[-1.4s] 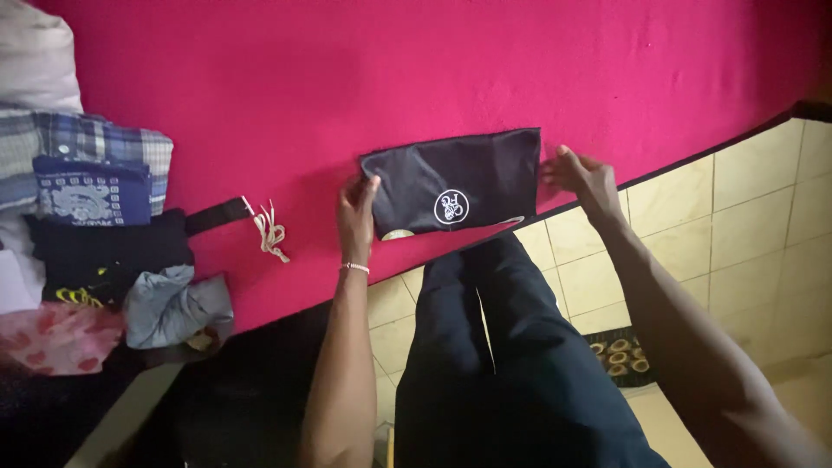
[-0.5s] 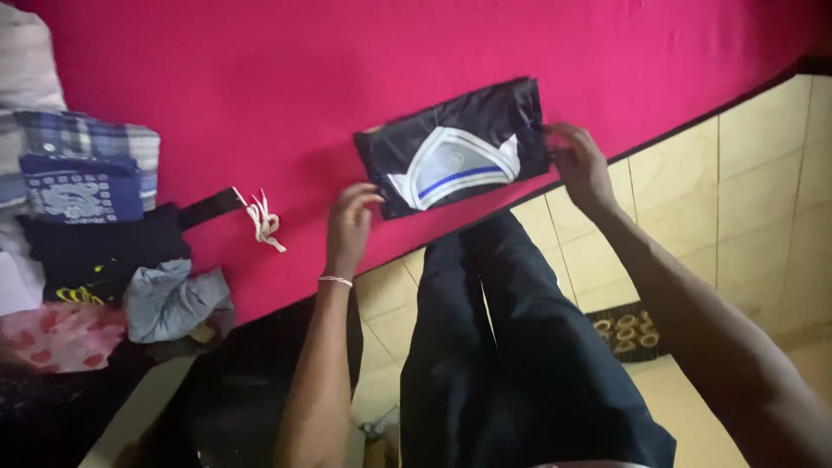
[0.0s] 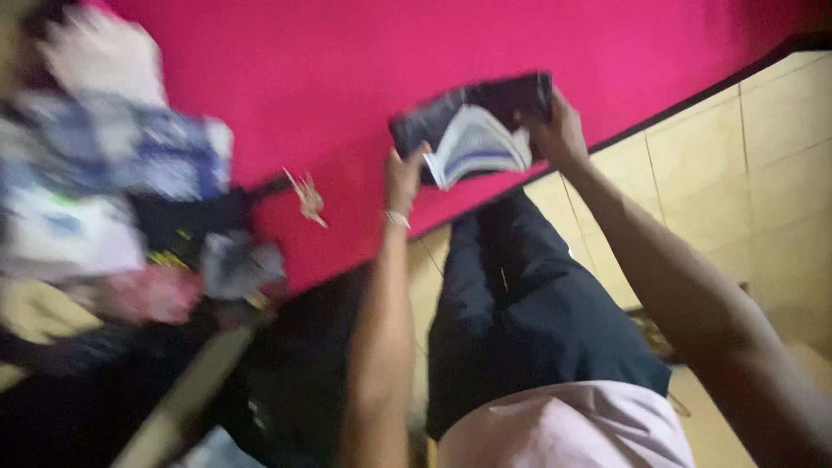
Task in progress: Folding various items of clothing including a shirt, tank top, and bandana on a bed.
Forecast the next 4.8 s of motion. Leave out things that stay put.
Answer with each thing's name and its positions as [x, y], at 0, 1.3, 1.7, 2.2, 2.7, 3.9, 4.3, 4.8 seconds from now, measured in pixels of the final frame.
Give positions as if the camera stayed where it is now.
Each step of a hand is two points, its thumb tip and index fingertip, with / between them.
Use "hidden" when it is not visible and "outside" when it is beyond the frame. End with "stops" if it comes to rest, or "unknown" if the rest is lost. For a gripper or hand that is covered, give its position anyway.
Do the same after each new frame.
black shirt with white logo: [471, 127] outside outside hidden hidden hidden hidden hidden
left hand: [428, 152]/[411, 146] outside outside unknown
right hand: [518, 117]/[530, 98] outside outside unknown

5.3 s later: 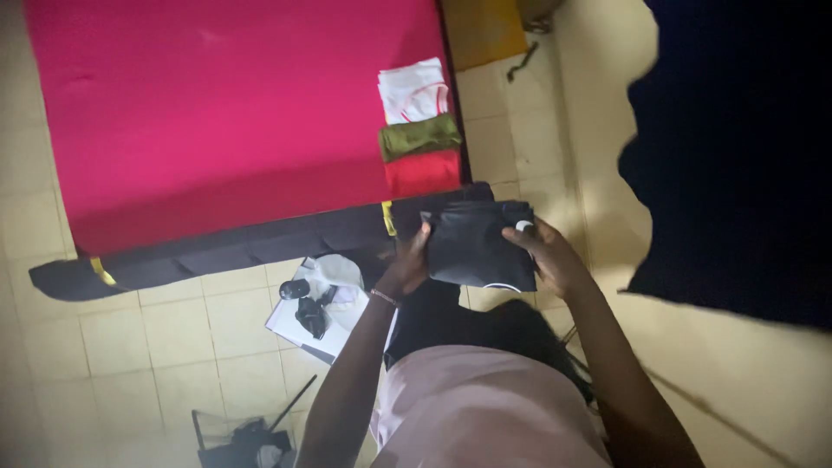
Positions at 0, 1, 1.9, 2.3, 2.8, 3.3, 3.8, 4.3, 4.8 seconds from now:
black shirt with white logo: [480, 244] [435, 88] [404, 86] stops
left hand: [428, 221]/[441, 212] [405, 98]/[396, 102] [411, 134]/[409, 134] [390, 260]/[420, 251] [396, 379]/[398, 362] outside outside outside outside
right hand: [509, 230]/[504, 216] [454, 72]/[453, 74] [469, 85]/[472, 96] [436, 177]/[435, 182] [401, 331]/[398, 333] [309, 410]/[311, 409] outside outside outside

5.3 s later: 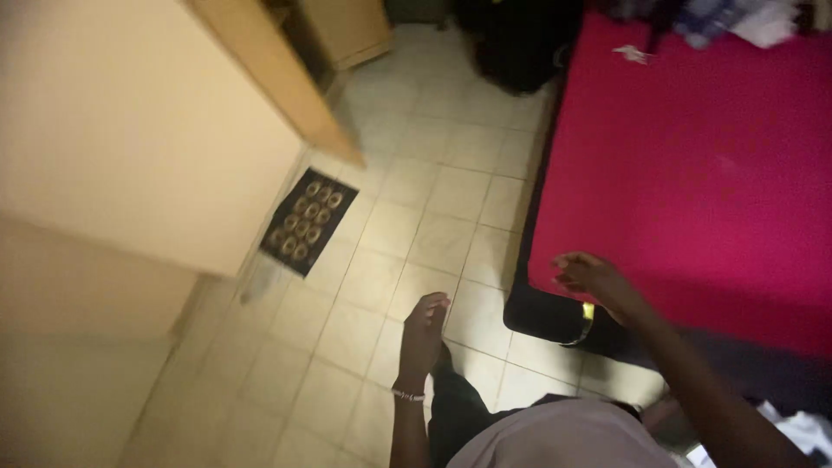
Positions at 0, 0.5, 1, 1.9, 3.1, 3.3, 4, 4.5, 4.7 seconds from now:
left hand: [447, 303]/[448, 296] [426, 183]/[433, 183] [477, 30]/[480, 39] outside outside outside outside outside outside
right hand: [569, 262]/[557, 260] [505, 191]/[499, 189] [551, 53]/[547, 62] outside outside outside outside outside outside

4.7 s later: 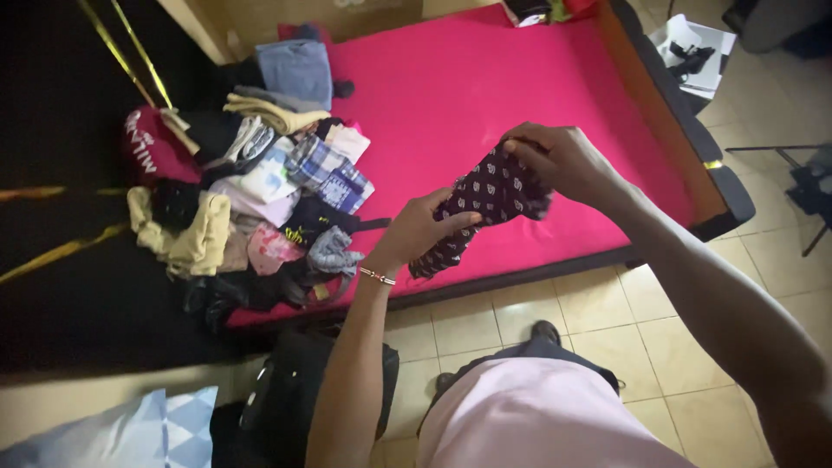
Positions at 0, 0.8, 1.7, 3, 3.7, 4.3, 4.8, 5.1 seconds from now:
black patterned tank top: [484, 202] [640, 140] [595, 147] [546, 28] [538, 119] [537, 175] [540, 162] [547, 148]
left hand: [475, 216]/[458, 213] [623, 153]/[591, 138] [514, 135]/[515, 127] [447, 18]/[449, 12] [476, 166]/[476, 162] [470, 239]/[471, 238] [515, 208]/[511, 215] [523, 188]/[533, 194]
right hand: [508, 147]/[504, 141] [682, 64]/[679, 61] [665, 126]/[668, 120] outside [603, 156]/[602, 147] [603, 197]/[601, 193] [541, 190]/[539, 191] [536, 172]/[535, 182]

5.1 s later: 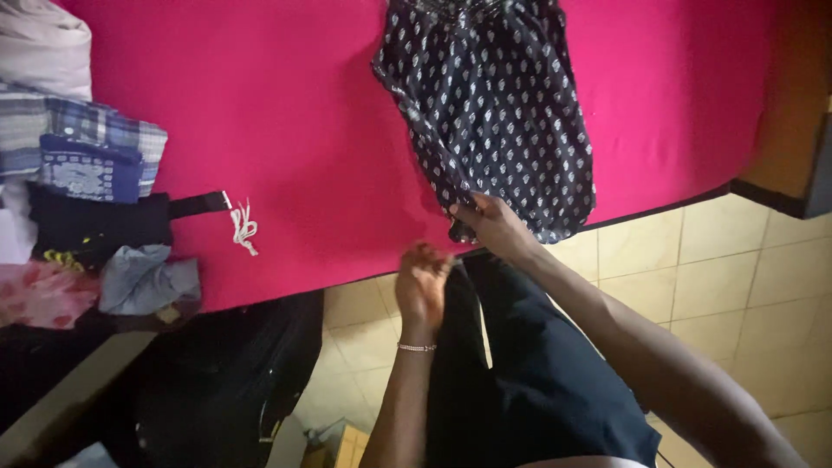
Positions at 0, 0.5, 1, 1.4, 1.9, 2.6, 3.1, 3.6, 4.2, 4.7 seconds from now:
black patterned tank top: [487, 120] [529, 185] [515, 92] outside [441, 49] [446, 122] [459, 146] [462, 137] [461, 139] [474, 125]
left hand: [428, 245]/[449, 240] [393, 197]/[409, 184] [279, 79]/[288, 84] outside [314, 186]/[314, 184] [327, 187]/[336, 187] [336, 89]/[334, 94] [356, 26]/[351, 33] [362, 40]/[366, 43] [482, 37]/[478, 36]
right hand: [453, 209]/[454, 214] [644, 264]/[642, 227] [790, 48]/[791, 55] outside [596, 118]/[596, 117] [506, 193]/[509, 188] [351, 234]/[368, 232] [387, 222]/[401, 229] [441, 228]/[450, 234] [562, 172]/[579, 152]

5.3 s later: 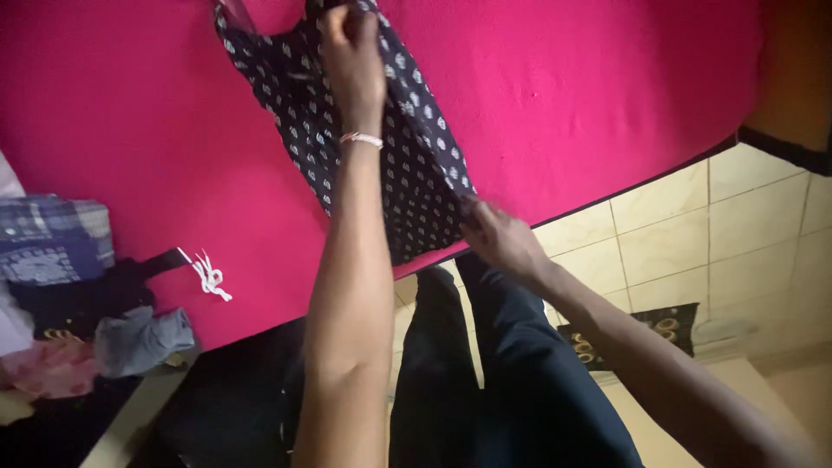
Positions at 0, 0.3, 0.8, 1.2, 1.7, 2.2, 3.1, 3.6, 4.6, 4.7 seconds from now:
black patterned tank top: [390, 143] [384, 149] [389, 185] [389, 219] [374, 203] [361, 166] [376, 256] [390, 251] [390, 239] [388, 243]
left hand: [370, 16]/[360, 9] [312, 118]/[302, 105] [374, 278]/[361, 260] [362, 327]/[360, 316] [335, 275]/[335, 260] [266, 153]/[261, 145] [331, 313]/[334, 296] [329, 257]/[324, 245] [349, 250]/[350, 244] [346, 253]/[347, 243]
right hand: [465, 233]/[467, 199] [458, 257]/[456, 230] [460, 238]/[448, 226] [475, 287]/[477, 278] [443, 252]/[432, 236] [402, 88]/[396, 77] [429, 289]/[420, 278] [440, 251]/[442, 233] [422, 254]/[435, 242] [422, 255]/[429, 244]

